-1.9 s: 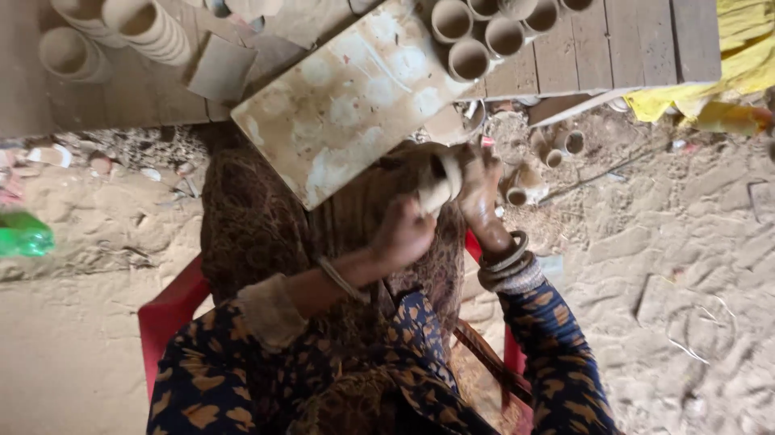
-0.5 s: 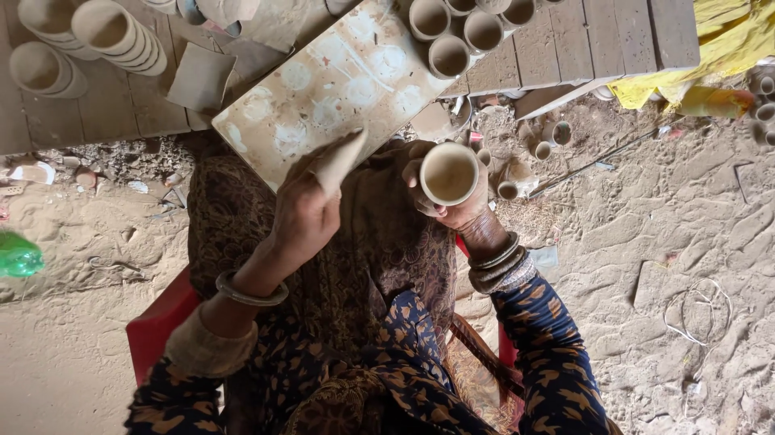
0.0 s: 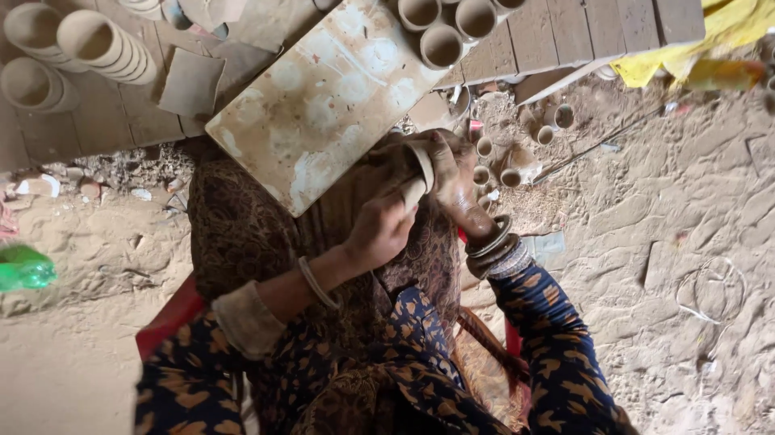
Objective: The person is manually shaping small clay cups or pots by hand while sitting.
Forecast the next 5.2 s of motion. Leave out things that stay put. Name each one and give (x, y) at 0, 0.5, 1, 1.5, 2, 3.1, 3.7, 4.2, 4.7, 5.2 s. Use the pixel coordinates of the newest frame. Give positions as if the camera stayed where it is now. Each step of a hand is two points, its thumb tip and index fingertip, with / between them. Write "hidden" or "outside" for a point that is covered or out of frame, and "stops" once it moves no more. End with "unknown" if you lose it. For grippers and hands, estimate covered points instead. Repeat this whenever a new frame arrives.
small clay cup: (423, 164) (331, 107) (376, 126) (381, 153) (400, 146) (405, 166) (412, 161) (433, 142) (434, 171) (417, 164)
worn piece of sandpaper: (412, 191) (318, 129) (349, 172) (333, 160) (328, 159) (391, 184) (394, 181) (311, 177) (400, 153) (403, 180)
left hand: (407, 201)/(417, 190) (291, 100)/(313, 84) (312, 138)/(342, 122) (300, 163)/(329, 145) (325, 176)/(327, 144) (397, 178)/(406, 181) (388, 201)/(404, 178) (293, 166)/(301, 167) (405, 180)/(418, 163) (421, 204)/(429, 189)
right hand: (438, 139)/(417, 138) (351, 109)/(357, 80) (363, 159)/(398, 92) (378, 176)/(412, 134) (409, 174)/(419, 120) (398, 161)/(420, 140) (411, 151)/(410, 132) (461, 112)/(408, 123) (441, 134)/(404, 145) (420, 147)/(409, 136)

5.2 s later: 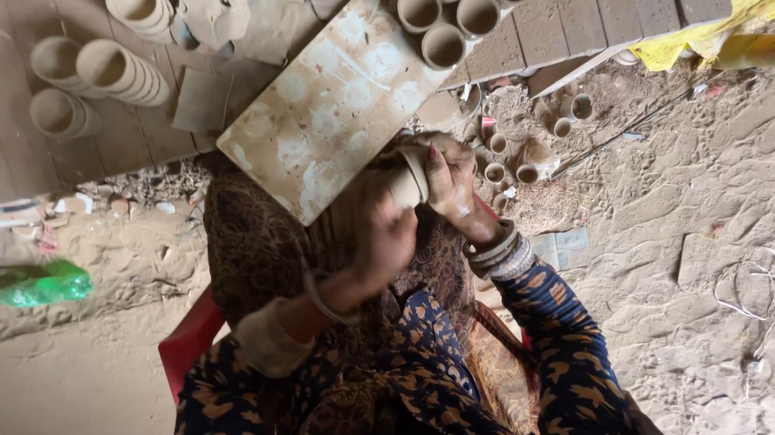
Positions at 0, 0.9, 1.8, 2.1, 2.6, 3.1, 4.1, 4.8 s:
small clay cup: (415, 173) (406, 141) (407, 184) (402, 197) (415, 135) (377, 154) (396, 147) (383, 152)
worn piece of sandpaper: (401, 190) (306, 177) (395, 197) (391, 218) (354, 154) (353, 176) (353, 170) (368, 168)
left hand: (421, 214)/(428, 198) (301, 187)/(299, 175) (408, 209)/(413, 203) (394, 205)/(400, 201) (362, 171)/(365, 147) (339, 172)/(346, 150) (337, 174)/(348, 158) (375, 179)/(364, 144)
right hand: (418, 155)/(407, 145) (440, 129)/(405, 136) (413, 153)/(396, 156) (393, 169)/(389, 160) (438, 115)/(418, 110) (410, 147)/(397, 119) (428, 142)/(417, 135) (391, 177)/(384, 164)

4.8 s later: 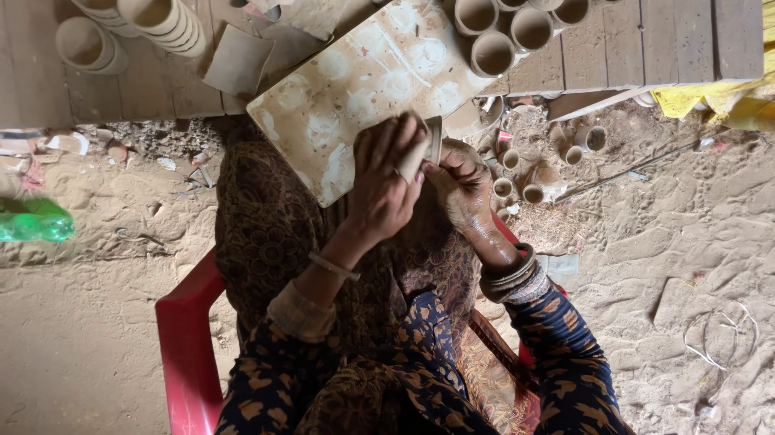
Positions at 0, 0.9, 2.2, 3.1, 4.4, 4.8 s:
small clay cup: (431, 141) (406, 147) (54, 60) (86, 48) stops
small clay cup: (492, 53) (492, 53) (492, 53) (501, 104) hidden (474, 171)
worn piece of sandpaper: (412, 155) (347, 190) (68, 123) (207, 180) (454, 210) (430, 176)
left hand: (415, 167)/(413, 130) (351, 138)/(356, 173) (44, 74)/(71, 84) (160, 161)/(184, 140) (451, 271)/(491, 240) (436, 151)/(448, 127)
right hand: (430, 169)/(427, 154) (408, 175)/(399, 162) (498, 124)/(534, 91) (504, 108)/(467, 106) (449, 183)/(465, 199) (428, 156)/(428, 164)

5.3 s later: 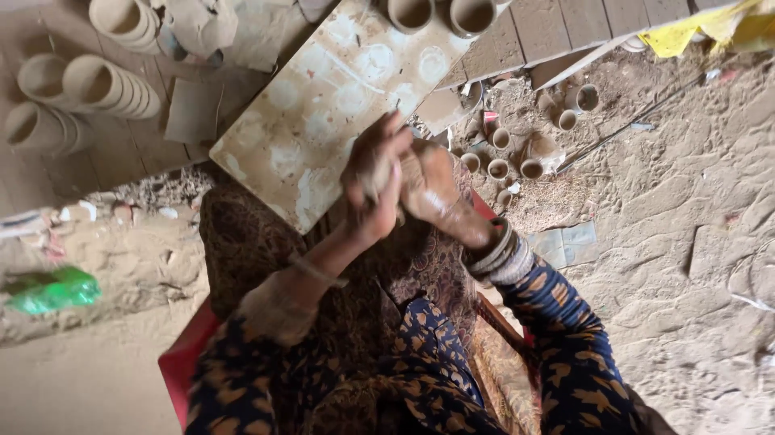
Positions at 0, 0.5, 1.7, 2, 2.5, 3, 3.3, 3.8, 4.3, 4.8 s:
small clay cup: hidden hidden hidden (370, 175) (442, 102) (438, 105) (432, 100) (418, 120) (399, 139) (381, 156)
worn piece of sandpaper: (378, 176) (405, 211) (400, 173) (357, 140) (263, 211) (283, 204) (284, 228) (267, 250) (391, 203) (336, 144)
left hand: (396, 167)/(412, 133) (428, 184)/(433, 158) (387, 121)/(401, 110) (337, 110)/(365, 116) (245, 179)/(255, 170) (262, 182)/(283, 174) (263, 198)/(284, 193) (246, 220)/(267, 217) (404, 190)/(393, 153) (308, 104)/(336, 76)
right hand: (317, 134)/(315, 119) (404, 119)/(435, 116) (394, 143)/(403, 147) (370, 165)/(382, 154) (478, 74)/(443, 86) (472, 76)/(432, 93) (467, 69)/(426, 86) (444, 86)/(408, 106) (407, 129)/(372, 145) (395, 143)/(383, 134)

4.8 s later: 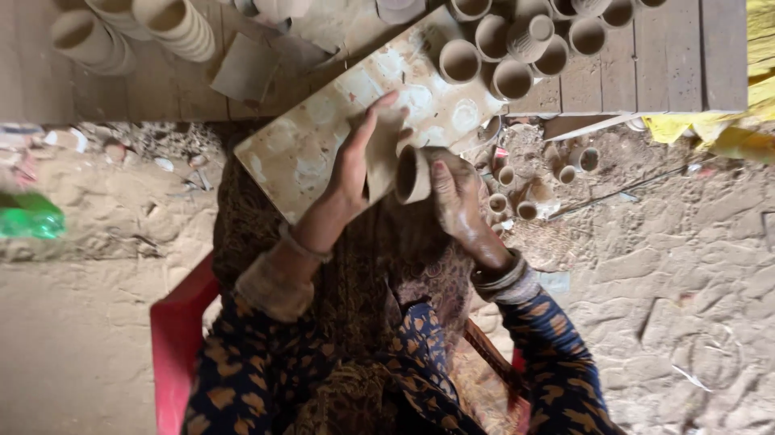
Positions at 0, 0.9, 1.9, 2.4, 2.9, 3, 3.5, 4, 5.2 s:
small clay cup: (414, 175) (424, 158) (411, 162) hidden hidden hidden (397, 181) hidden (408, 185)
worn piece of sandpaper: (383, 155) (390, 165) (375, 156) (410, 182) (379, 149) (413, 181) (379, 158) (397, 177) (388, 144)
left hand: (370, 114)/(396, 95) (384, 164)/(389, 113) (390, 162)/(397, 123) (420, 174)/(422, 134) (397, 151)/(398, 109) (423, 173)/(418, 128) (390, 155)/(392, 122) (400, 181)/(408, 156) (393, 157)/(383, 122)
right hand: (431, 165)/(419, 156) (408, 198)/(440, 138) (420, 182)/(416, 167) (423, 187)/(421, 181) (416, 199)/(407, 191) (426, 185)/(422, 191) (408, 200)/(401, 183) (415, 196)/(410, 178) (403, 205)/(395, 196)

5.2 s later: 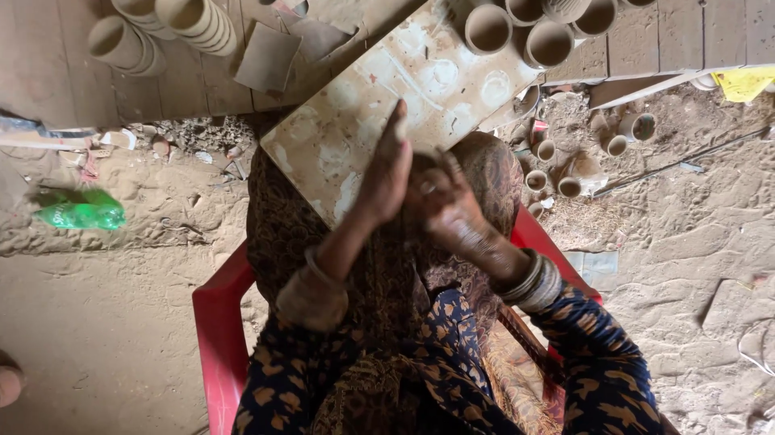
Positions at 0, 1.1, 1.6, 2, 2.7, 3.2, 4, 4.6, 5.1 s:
small clay cup: (424, 172) (433, 171) (439, 172) (414, 175) (423, 171) (427, 172) (420, 172) (410, 174) (401, 176)
worn piece of sandpaper: (400, 130) (418, 191) (421, 191) (382, 194) (397, 178) (405, 182) (387, 160) (433, 198) (391, 194)
left hand: (405, 144)/(394, 107) (424, 184)/(417, 145) (421, 181)/(415, 148) (369, 140)/(383, 135) (408, 177)/(407, 142) (408, 178)/(412, 154) (403, 162)/(400, 123) (436, 176)/(427, 136) (376, 139)/(402, 145)
right hand: (420, 192)/(410, 183) (428, 185)/(423, 168) (427, 181)/(418, 166) (423, 194)/(418, 176) (422, 195)/(413, 183) (424, 194)/(418, 182) (430, 192)/(423, 191) (431, 187)/(427, 178) (418, 199)/(409, 184)

